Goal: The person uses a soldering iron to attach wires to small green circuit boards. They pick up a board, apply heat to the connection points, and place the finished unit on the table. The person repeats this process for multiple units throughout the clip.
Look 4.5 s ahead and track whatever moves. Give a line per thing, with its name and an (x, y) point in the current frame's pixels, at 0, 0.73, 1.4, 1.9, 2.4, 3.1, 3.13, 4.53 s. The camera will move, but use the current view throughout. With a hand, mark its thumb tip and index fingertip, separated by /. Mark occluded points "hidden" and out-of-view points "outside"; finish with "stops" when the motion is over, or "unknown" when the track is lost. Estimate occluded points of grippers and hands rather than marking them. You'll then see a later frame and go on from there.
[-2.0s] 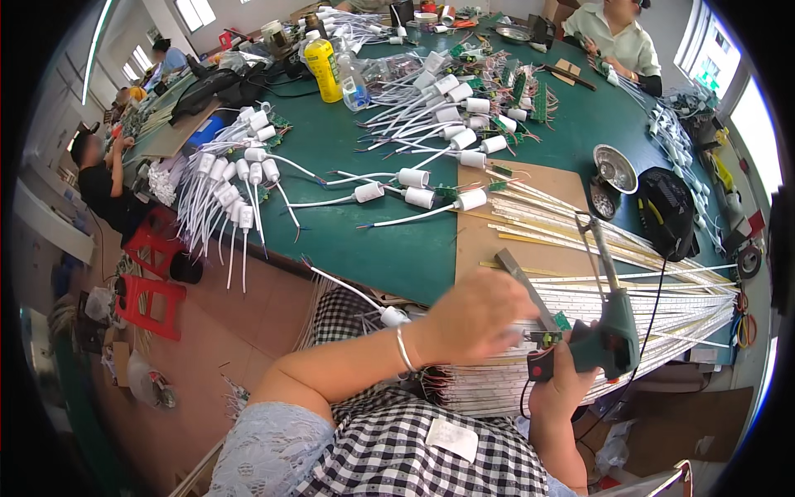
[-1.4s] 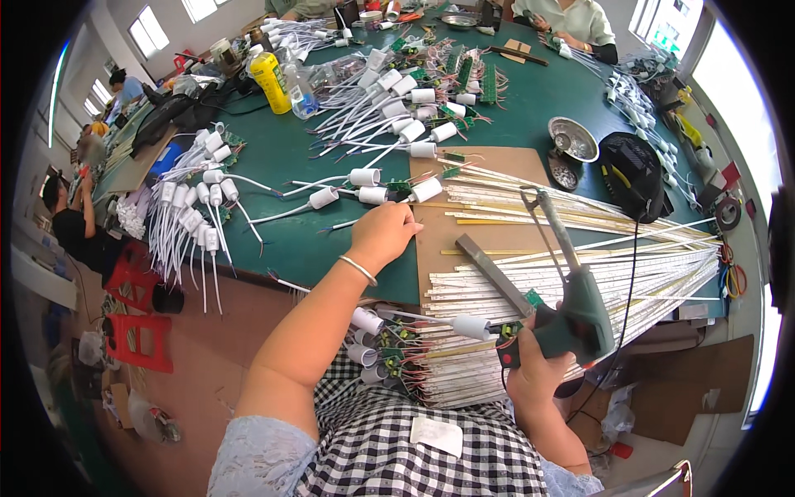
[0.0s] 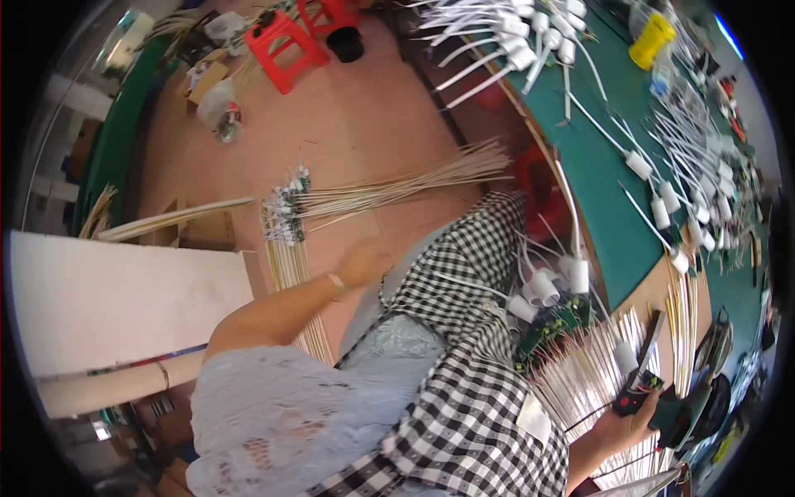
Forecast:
green soldering gun: (681, 410) (668, 417) (640, 428) (636, 414) (636, 398) (639, 391) (640, 392) (638, 385)
green circuit board with white socket and wires: (637, 379) (625, 377) (611, 389) (607, 379) (609, 368) (624, 358) (624, 357) (617, 352)
left hand: (395, 280)/(395, 276) (577, 282)/(585, 275) (594, 400)/(597, 390) (597, 387)/(603, 377) (603, 369)/(610, 361) (606, 360)/(615, 359) (605, 360)/(614, 359) (604, 352)/(618, 355)
right hand: (657, 394)/(665, 390) (639, 391)/(654, 388) (611, 396)/(612, 399) (604, 389)/(602, 391) (606, 376)/(605, 380) (609, 368)/(612, 368) (610, 368)/(613, 369) (609, 362)/(612, 361)

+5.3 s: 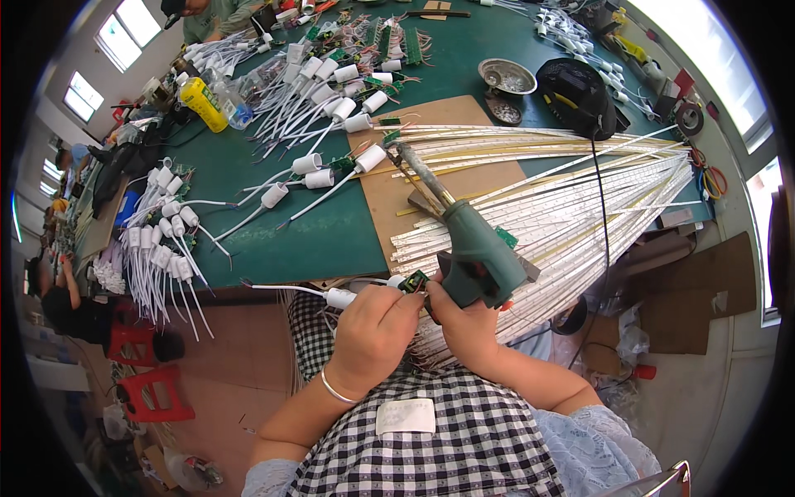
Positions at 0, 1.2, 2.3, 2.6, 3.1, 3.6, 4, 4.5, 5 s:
green soldering gun: (475, 244) (463, 258) (459, 256) (459, 257) (457, 258) (457, 257) (453, 257) (442, 269) (434, 277)
green circuit board with white socket and wires: (412, 282) (411, 289) (408, 290) (408, 290) (409, 291) (409, 290) (408, 289) (405, 296) (405, 299)
left hand: (410, 309)/(414, 301) (407, 308)/(406, 301) (402, 311)/(408, 303) (404, 311)/(409, 302) (403, 314)/(410, 303) (399, 310)/(406, 300) (398, 312)/(403, 300) (396, 321)/(401, 311) (395, 318)/(393, 312)
right hand: (425, 291)/(429, 282) (418, 301)/(417, 292) (418, 299)/(420, 290) (418, 299)/(420, 291) (417, 299)/(419, 290) (418, 300)/(420, 291) (418, 300)/(420, 293) (414, 312)/(413, 295) (412, 321)/(410, 301)

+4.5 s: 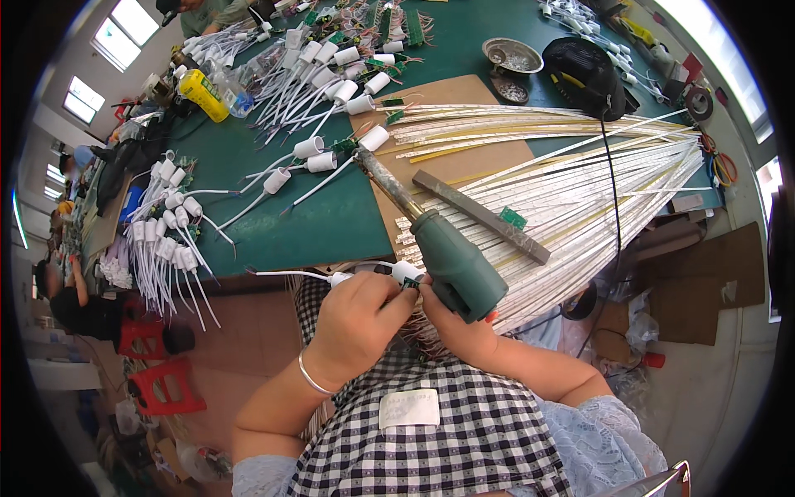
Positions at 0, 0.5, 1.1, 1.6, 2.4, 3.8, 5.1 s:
green soldering gun: (448, 251) (441, 260) (506, 247) (502, 227) (508, 232) (476, 225) (506, 241)
green circuit board with white socket and wires: (411, 280) (410, 283) (436, 277) (448, 277) (442, 268) (419, 275) (429, 259)
left hand: (401, 305)/(406, 295) (400, 303)/(398, 296) (419, 284)/(416, 277) (441, 281)/(435, 273) (431, 289)/(430, 288) (381, 259)/(381, 253) (431, 283)/(423, 276)
right hand: (420, 296)/(420, 279) (419, 305)/(417, 284) (455, 277)/(463, 264) (460, 272)/(460, 263) (454, 274)/(458, 267) (432, 270)/(438, 263) (447, 276)/(453, 266)

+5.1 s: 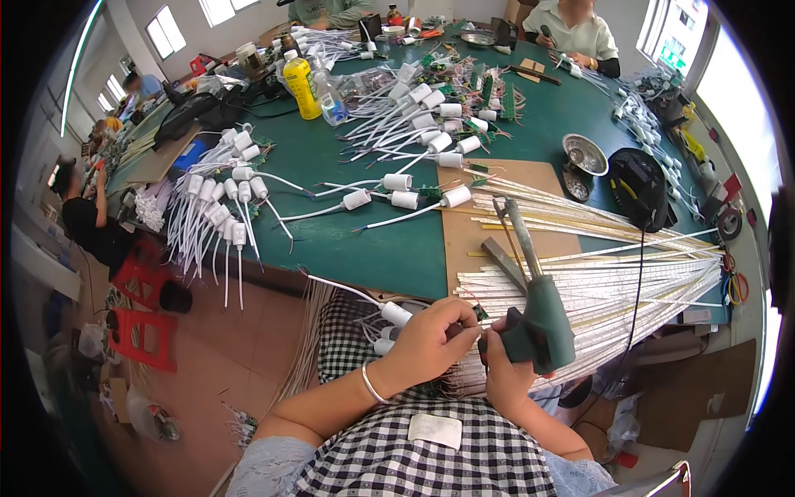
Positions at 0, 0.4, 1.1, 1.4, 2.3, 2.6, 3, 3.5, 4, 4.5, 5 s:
green soldering gun: (545, 316) (543, 315) (539, 313) (546, 312) (563, 311) (559, 303) (561, 303) (575, 330) (587, 323) (593, 314) (594, 309)
green circuit board with white socket and wires: (478, 314) (485, 314) (484, 323) (484, 327) (501, 321) (503, 314) (511, 316) (521, 323) (532, 309) stops
left hand: (476, 334)/(470, 327) (481, 336)/(476, 326) (472, 343)/(471, 335) (472, 340)/(470, 331) (495, 335)/(491, 324) (491, 328)/(492, 312) (489, 337)/(489, 327) (507, 340)/(511, 331) (519, 324)/(520, 321) (519, 313)/(526, 303) (527, 316)/(526, 308)
right hand: (487, 333)/(495, 325) (487, 338)/(494, 328) (489, 337)/(492, 334) (491, 337)/(494, 335) (514, 328)/(514, 324) (507, 325)/(509, 320) (507, 324)/(507, 319) (523, 344)/(532, 329) (538, 337)/(543, 321) (545, 333)/(546, 319) (549, 329)/(549, 315)

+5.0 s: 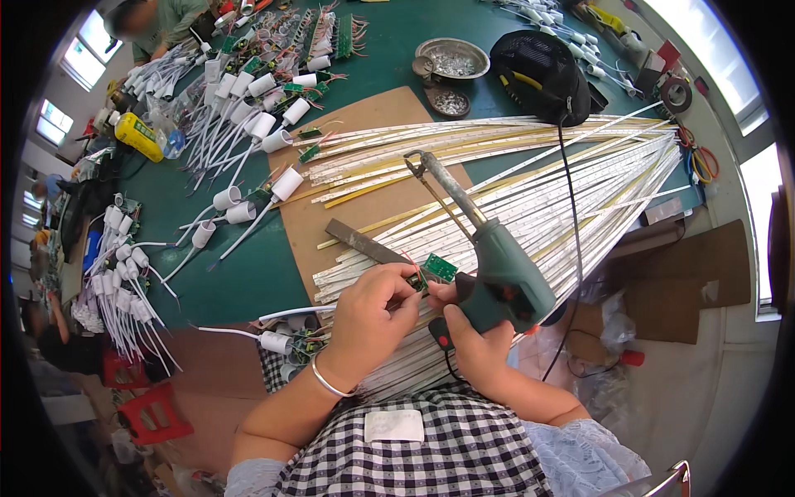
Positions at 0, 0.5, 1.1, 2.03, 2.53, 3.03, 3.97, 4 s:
green soldering gun: (506, 263) (506, 269) (503, 274) (480, 278) (471, 277) stops
green circuit board with white socket and wires: (417, 283) (417, 288) (417, 293) (423, 301) (416, 298) stops
left hand: (414, 299)/(407, 292) (414, 304)/(404, 298) (412, 309)/(407, 298) (409, 318)/(417, 307) (397, 318)/(402, 308) (403, 314)/(407, 308) (406, 312)/(410, 293) (408, 311)/(409, 294)
right hand: (446, 308)/(443, 288) (444, 313)/(443, 295) (438, 318)/(440, 298) (424, 315)/(430, 300) (420, 315)/(427, 298) (423, 311)/(432, 292) stops

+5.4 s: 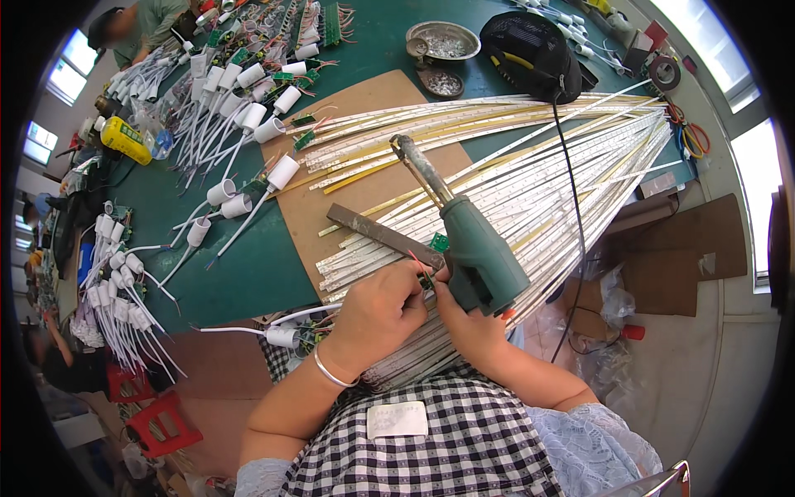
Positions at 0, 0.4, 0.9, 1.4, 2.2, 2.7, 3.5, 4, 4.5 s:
green soldering gun: (476, 244) (475, 243) (474, 245) (585, 298) (533, 323) (529, 322) (530, 330) stops
green circuit board with white socket and wires: (425, 282) (424, 281) (424, 284) (412, 292) (392, 307) (393, 310) (391, 309) (396, 309) (397, 307)
left hand: (413, 295)/(429, 270) (415, 299)/(430, 266) (414, 298)/(426, 274) (410, 306)/(405, 304) (399, 318)/(389, 316) stops
right hand: (433, 287)/(440, 270) (433, 288)/(438, 272) (432, 289)/(438, 273) (584, 328)/(553, 302) (539, 346)/(513, 333) (535, 343)/(509, 333) (532, 356)/(512, 331) stops

